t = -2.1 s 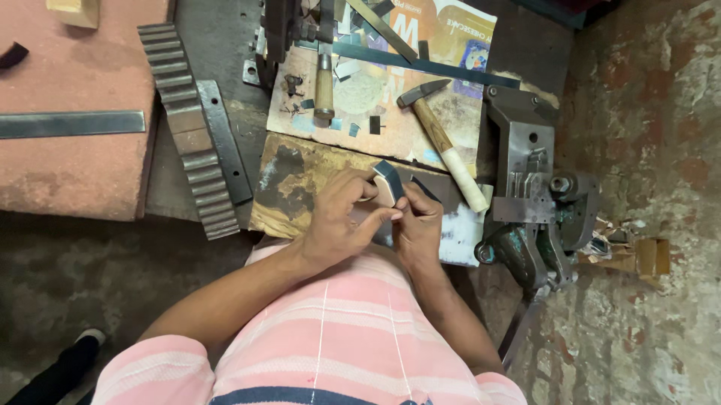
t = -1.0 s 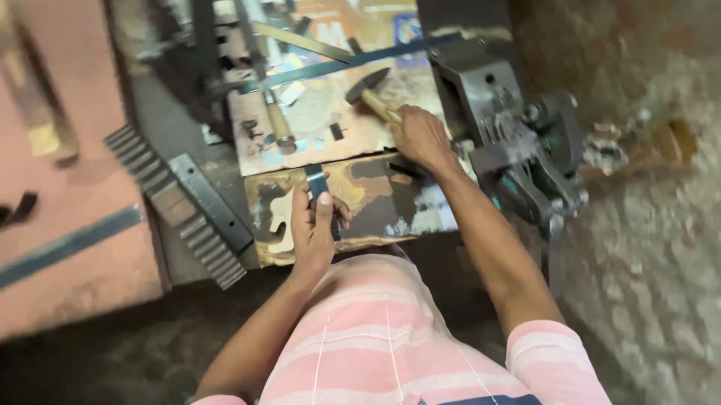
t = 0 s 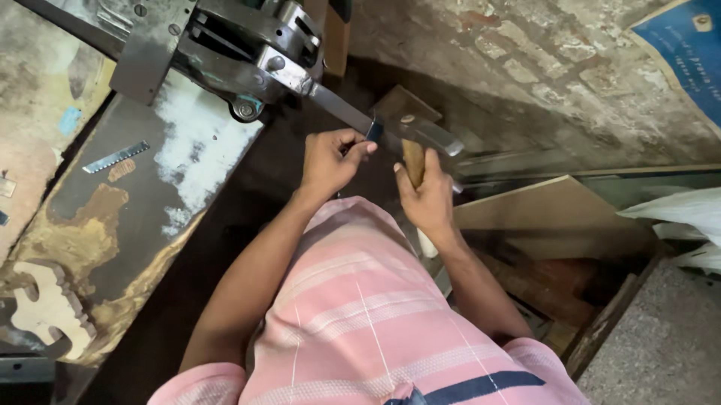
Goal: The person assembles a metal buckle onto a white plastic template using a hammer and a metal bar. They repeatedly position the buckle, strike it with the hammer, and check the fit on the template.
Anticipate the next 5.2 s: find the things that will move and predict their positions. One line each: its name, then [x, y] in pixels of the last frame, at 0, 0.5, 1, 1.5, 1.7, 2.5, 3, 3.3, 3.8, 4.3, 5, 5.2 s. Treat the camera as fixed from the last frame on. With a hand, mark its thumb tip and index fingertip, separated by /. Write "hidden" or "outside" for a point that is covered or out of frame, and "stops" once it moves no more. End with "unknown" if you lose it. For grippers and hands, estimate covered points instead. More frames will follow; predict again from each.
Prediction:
bent dark blue metal strip (buckle): [371, 134] [374, 138] [370, 147] outside outside [41, 206] [18, 223] outside outside outside outside outside
white shaped template: [50, 306] [50, 306] [50, 306] [50, 306] [50, 306] [50, 306] [24, 277] [37, 276] outside [11, 284] outside outside
hammer with white-wrapped wooden handle: [417, 174] [412, 172] [422, 194] [79, 179] outside outside stops
left hand: [370, 143]/[367, 144] [375, 145]/[369, 145] [359, 165]/[359, 165] [36, 384]/[10, 381] outside outside [15, 294]/outside outside outside outside outside outside
right hand: [397, 164]/[416, 149] [400, 168]/[414, 146] [401, 189]/[412, 184] [43, 181]/[61, 152] outside [16, 200]/[44, 203] outside outside outside outside [7, 285]/outside [9, 283]/[4, 271]

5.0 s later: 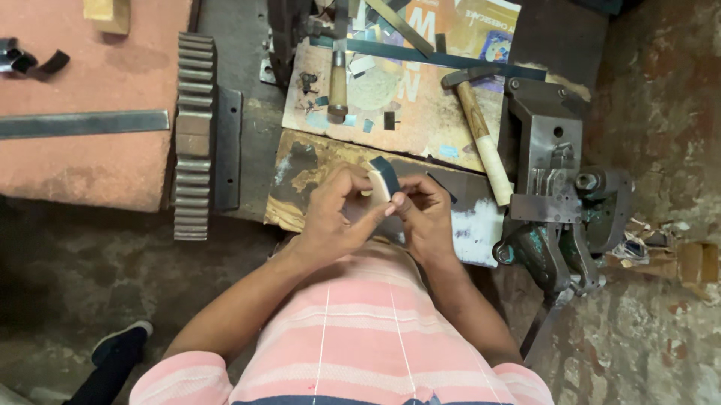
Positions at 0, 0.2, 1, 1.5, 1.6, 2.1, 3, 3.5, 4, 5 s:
bent dark blue metal strip (buckle): [388, 182] [395, 183] [407, 193] [446, 186] [465, 189] [555, 150] [531, 153] [529, 148] [562, 183] [316, 210]
white shaped template: [376, 188] [384, 189] [392, 202] [301, 185] stops
metal lever bar of bending machine: [535, 335] [535, 335] [535, 335] [535, 335] [535, 335] [490, 349] [478, 380] [478, 378] [540, 338] hidden
left hand: [390, 208]/[370, 190] [391, 212]/[373, 194] [391, 230]/[374, 209] [427, 205]/[427, 176] [463, 205]/[467, 187] [536, 148]/[557, 149] [517, 155]/[527, 161] [511, 154]/[521, 158] [549, 192]/[566, 182] [342, 194]/[340, 181]
right hand: [393, 196]/[393, 187] [399, 199]/[399, 191] [412, 213]/[419, 207] [443, 203]/[449, 201] [448, 203]/[452, 200] [475, 364]/[483, 379] outside outside [529, 328]/[548, 328] [339, 224]/[331, 220]

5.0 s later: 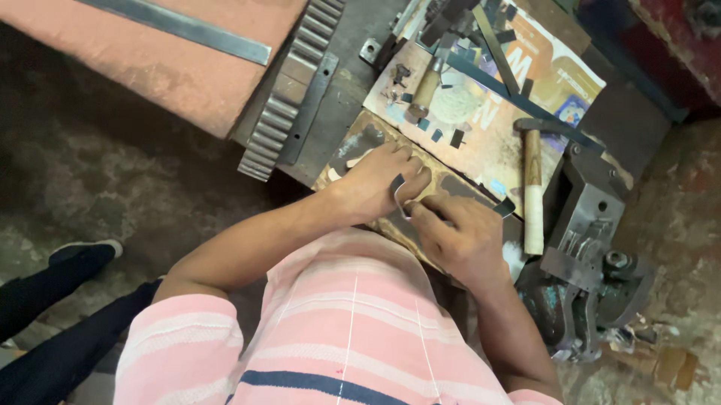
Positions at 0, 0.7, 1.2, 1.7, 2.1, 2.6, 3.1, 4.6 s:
bent dark blue metal strip (buckle): [401, 197] [491, 196] [452, 187] [450, 196] [449, 197] [459, 196] [458, 198] [581, 205]
white shaped template: [351, 165] [393, 164] [435, 179] [435, 188] [435, 189] [444, 202] [447, 206] [455, 178]
left hand: [411, 191]/[414, 178] [405, 183]/[413, 155] [448, 195]/[447, 165] [450, 200]/[450, 179] [445, 187]/[452, 183] [454, 221]/[446, 203] [451, 227]/[449, 208] [570, 227]/[578, 222]
right hand: [416, 217]/[416, 211] [504, 191]/[496, 194] [471, 181]/[461, 173] [465, 188]/[456, 189] [461, 187]/[454, 194] [453, 211]/[455, 201] [451, 217]/[454, 209] [550, 326]/[571, 334]

